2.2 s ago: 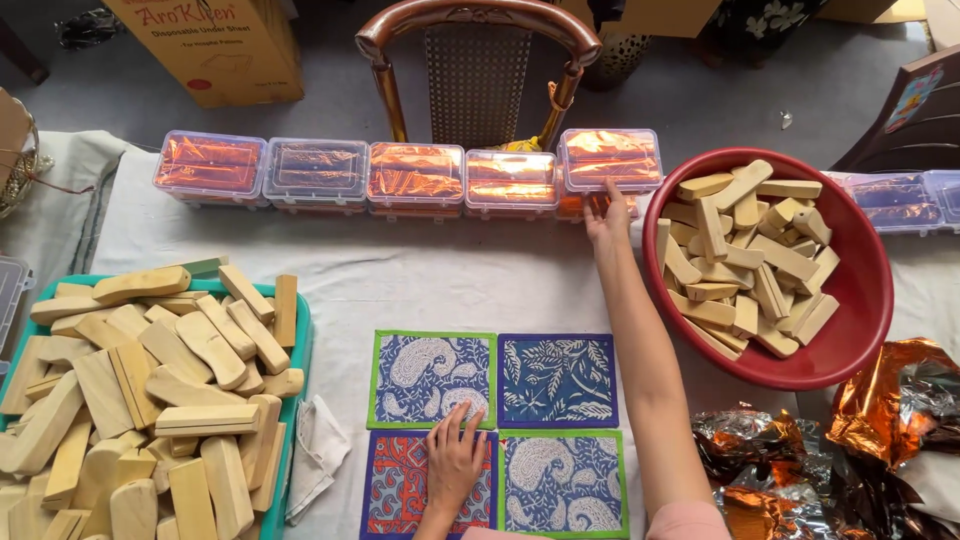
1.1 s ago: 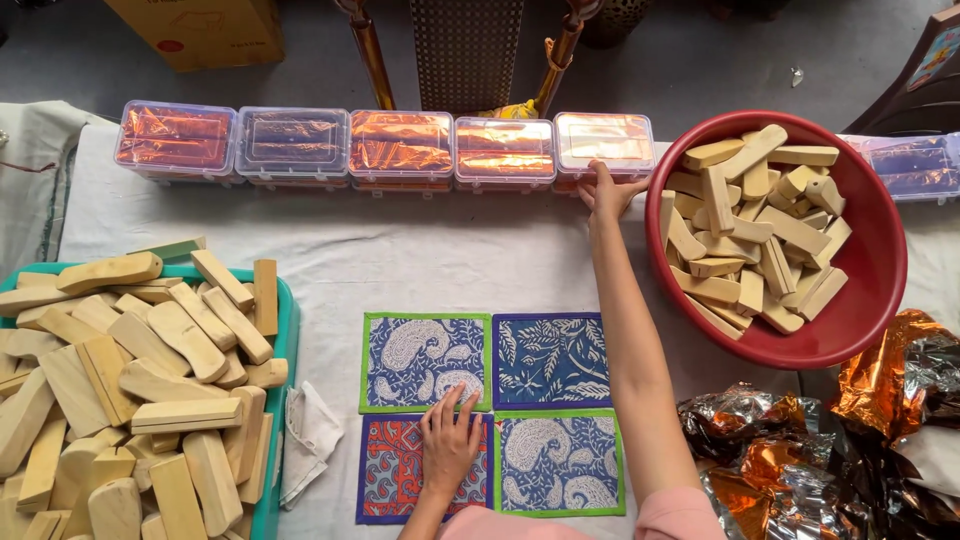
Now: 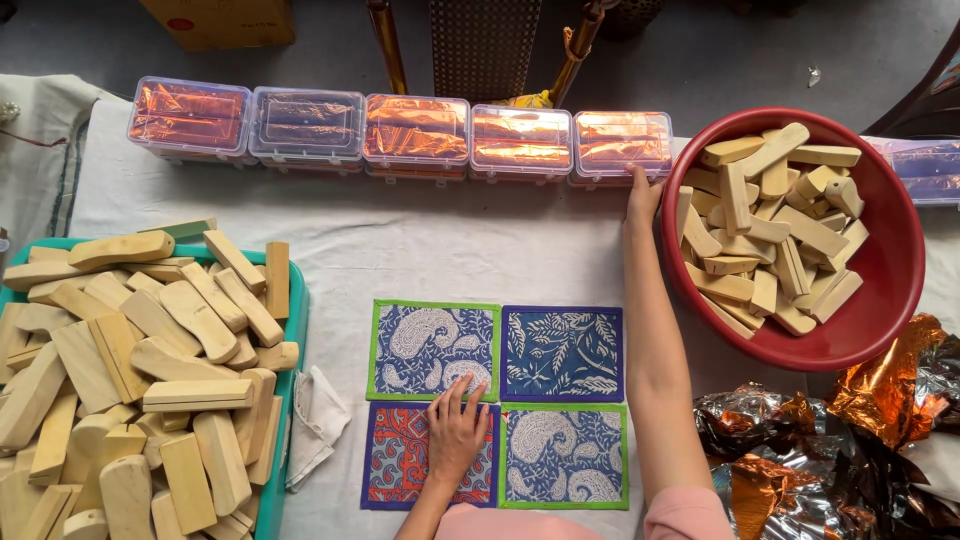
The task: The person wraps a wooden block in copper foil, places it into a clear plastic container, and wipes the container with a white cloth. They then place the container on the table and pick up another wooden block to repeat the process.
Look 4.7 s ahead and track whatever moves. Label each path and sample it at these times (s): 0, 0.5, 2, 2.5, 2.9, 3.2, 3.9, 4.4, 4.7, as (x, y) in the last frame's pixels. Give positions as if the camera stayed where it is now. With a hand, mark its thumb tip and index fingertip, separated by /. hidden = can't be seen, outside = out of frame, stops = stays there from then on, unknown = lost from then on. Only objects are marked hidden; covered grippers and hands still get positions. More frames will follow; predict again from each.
white cloth: (317, 422) (317, 422) (490, 441) (462, 424) (505, 440) (496, 405) stops
left hand: (486, 409)/(482, 381) (486, 410)/(481, 382) (477, 418)/(485, 409) (491, 440)/(493, 414) (529, 492)/(526, 439) (488, 401)/(496, 386) stops
right hand: (632, 164)/(664, 155) (626, 179)/(657, 177) (536, 407)/(517, 385) (542, 409)/(523, 385) (541, 408)/(535, 393) (590, 393)/(589, 378) (730, 282)/(752, 267) (691, 258)/(708, 220) (718, 266)/(727, 244)

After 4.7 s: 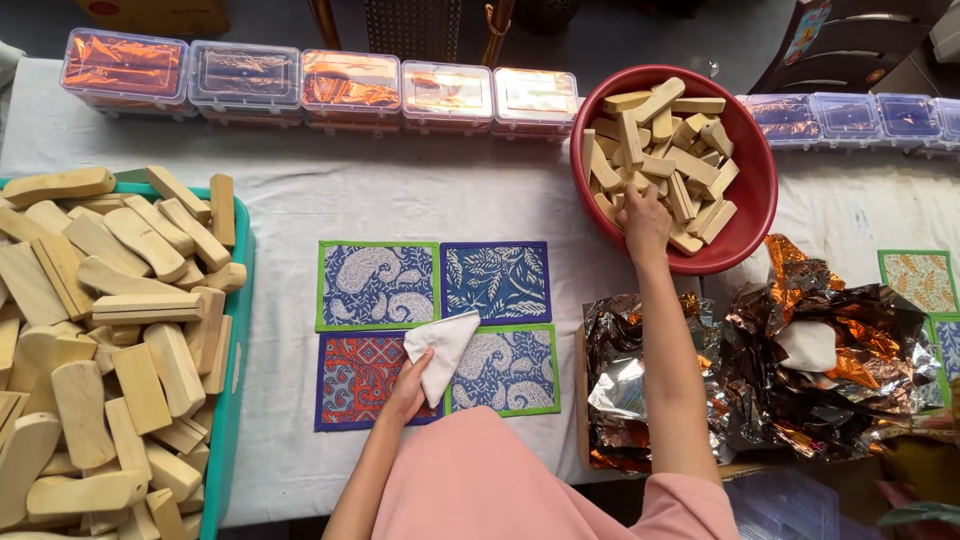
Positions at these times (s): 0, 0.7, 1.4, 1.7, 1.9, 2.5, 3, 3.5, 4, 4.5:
white cloth: (441, 349) (418, 353) (477, 360) (516, 368) (514, 369) (461, 331) (452, 344) (454, 339) (479, 338) (460, 336)
grooved wooden block: (636, 186) (479, 317) (416, 343) (421, 335) (420, 344) (457, 383) (416, 357) (443, 385) (450, 361) (451, 384)
grooved wooden block: hidden (475, 354) (413, 389) stops
left hand: (431, 351)/(438, 341) (404, 361)/(412, 347) (489, 416)/(478, 367) (450, 352)/(432, 322) (439, 351)/(422, 324) (462, 414)/(462, 379) (424, 381)/(388, 328) (455, 395)/(410, 346) (437, 381)/(417, 335) (463, 398)/(413, 342)
right hand: (623, 211)/(629, 191) (503, 329)/(506, 314) (510, 351)/(488, 331) (542, 367)/(519, 345) (543, 367)/(519, 346) (487, 329)/(460, 322) (459, 333)/(451, 330) (467, 334)/(460, 320) (491, 325)/(482, 322) (476, 333)/(480, 311)

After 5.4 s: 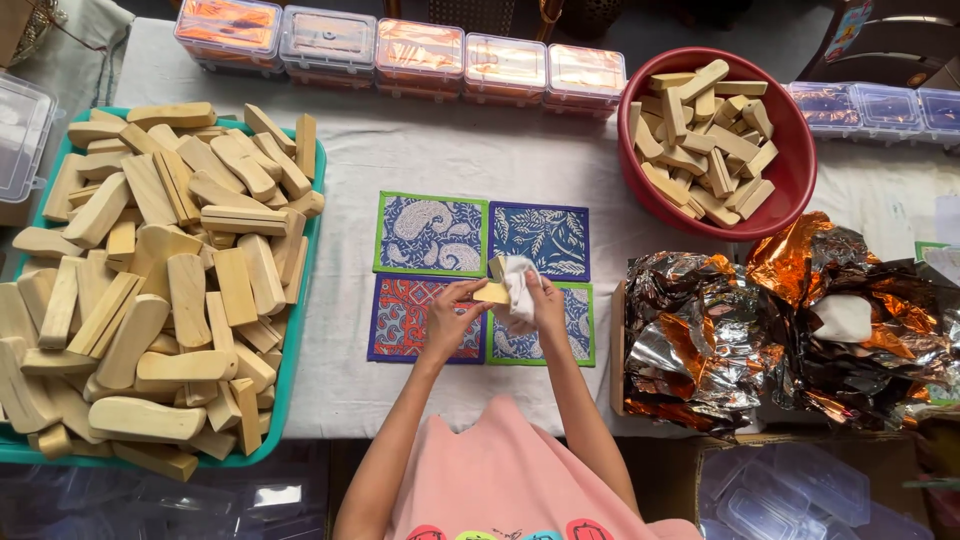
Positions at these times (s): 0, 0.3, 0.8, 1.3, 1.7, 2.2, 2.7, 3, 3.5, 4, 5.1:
white cloth: (519, 289) (522, 279) (502, 288) (500, 307) (518, 288) (501, 289) (529, 284) (531, 297) (507, 287) (537, 297) (519, 296)
grooved wooden block: (492, 294) (504, 309) (484, 303) (481, 291) (458, 281) (459, 272) (455, 281) stops
grooved wooden block: (497, 268) (497, 268) (497, 268) (497, 268) (497, 268) (505, 289) (513, 309) (500, 291) (496, 316) (515, 313) (507, 305)
left hand: (495, 310)/(489, 281) (486, 304)/(493, 317) (512, 320)/(469, 275) (479, 297)/(480, 291) (458, 280)/(454, 274) (461, 284)/(462, 280) (501, 311)/(500, 295) (480, 300)/(475, 290) (502, 311)/(469, 278) (499, 303)/(503, 289) (463, 299)/(442, 275)
right hand: (530, 273)/(520, 275) (549, 270)/(525, 264) (516, 283)/(504, 271) (508, 299)/(499, 300) (525, 283)/(529, 271) (508, 293)/(503, 278) (533, 287)/(527, 281) (554, 290)/(535, 278) (514, 286)/(507, 274) (541, 288)/(530, 290) (506, 308)/(505, 283)

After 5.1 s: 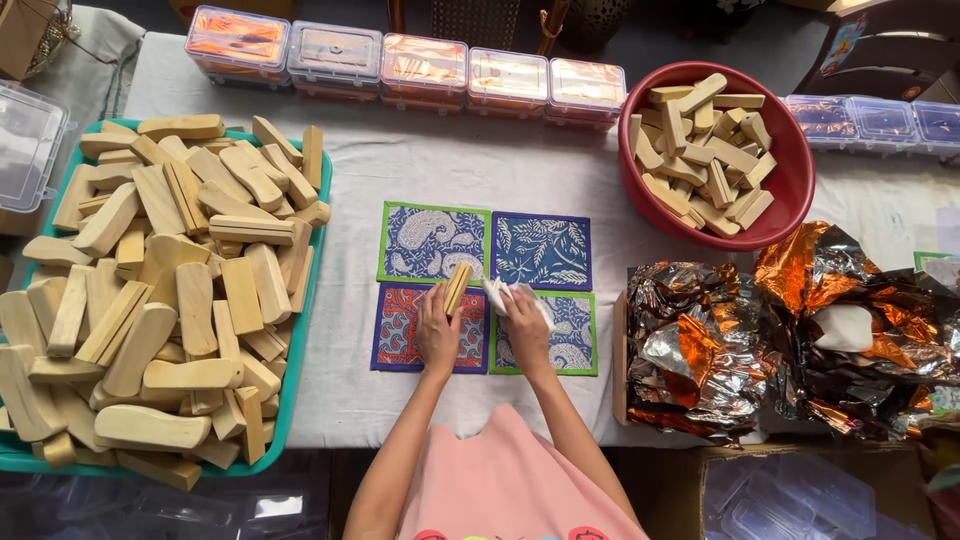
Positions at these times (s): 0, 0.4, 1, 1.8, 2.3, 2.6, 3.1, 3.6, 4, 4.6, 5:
white cloth: (518, 303) (530, 295) (488, 314) (403, 267) (356, 274) stops
grooved wooden block: (456, 289) (475, 284) (480, 280) (468, 282) (469, 281) (470, 278) (477, 290) (484, 298) (479, 291) (491, 295) (490, 288)
grooved wooden block: (506, 311) (503, 308) (501, 305) (497, 299) (501, 307) (526, 289) (498, 294) (498, 310) (514, 304) (502, 297) (498, 294)
left hand: (461, 307)/(440, 282) (473, 304)/(465, 288) (469, 317)/(472, 288) (402, 288)/(394, 274) (485, 298)/(462, 275) (479, 298)/(461, 266) (481, 310)/(462, 284) (479, 304)/(474, 298) (479, 301)/(473, 287) (497, 315)/(484, 288) (495, 311)/(483, 281)
right hand: (505, 316)/(503, 291) (556, 292)/(537, 282) (490, 310)/(487, 300) (514, 312)/(500, 293) (500, 325)/(514, 291) (517, 302)/(535, 277) (495, 311)/(509, 286) (501, 305)/(497, 301) (523, 300)/(520, 289) (504, 303)/(510, 287) (508, 304)/(519, 285)

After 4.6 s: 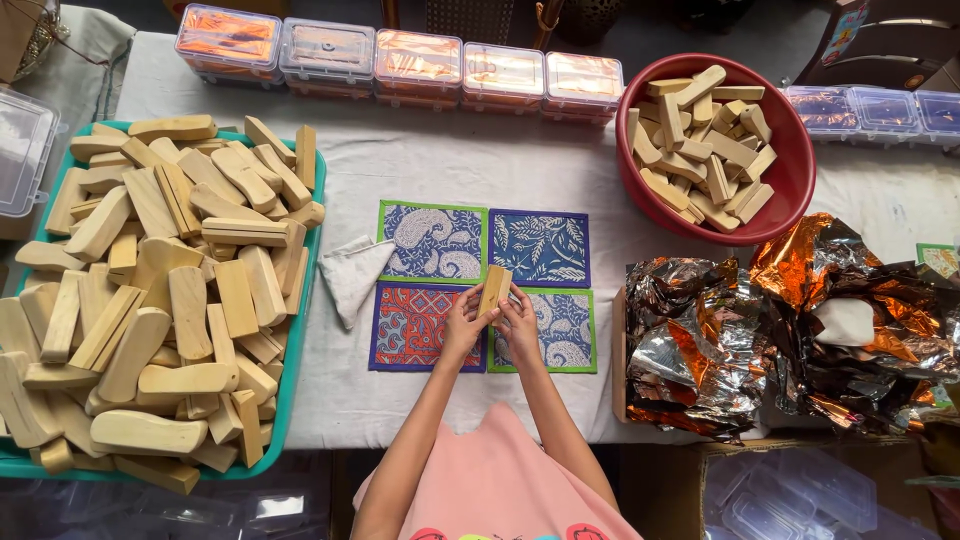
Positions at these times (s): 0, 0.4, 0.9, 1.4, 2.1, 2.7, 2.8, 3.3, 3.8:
left hand: (496, 311)/(482, 284) (493, 307)/(481, 276) (478, 309)/(483, 284) (478, 304)/(478, 279) (474, 306)/(470, 278) (471, 303)/(470, 280) (471, 305)/(470, 281) (469, 309)/(457, 269) (454, 308)/(448, 296)
right hand: (503, 298)/(509, 282) (507, 299)/(517, 280) (502, 303)/(491, 276) (508, 306)/(501, 278) (511, 303)/(509, 278) (515, 305)/(512, 279) (514, 307)/(512, 283) (519, 314)/(533, 279) (676, 359)/(693, 351)

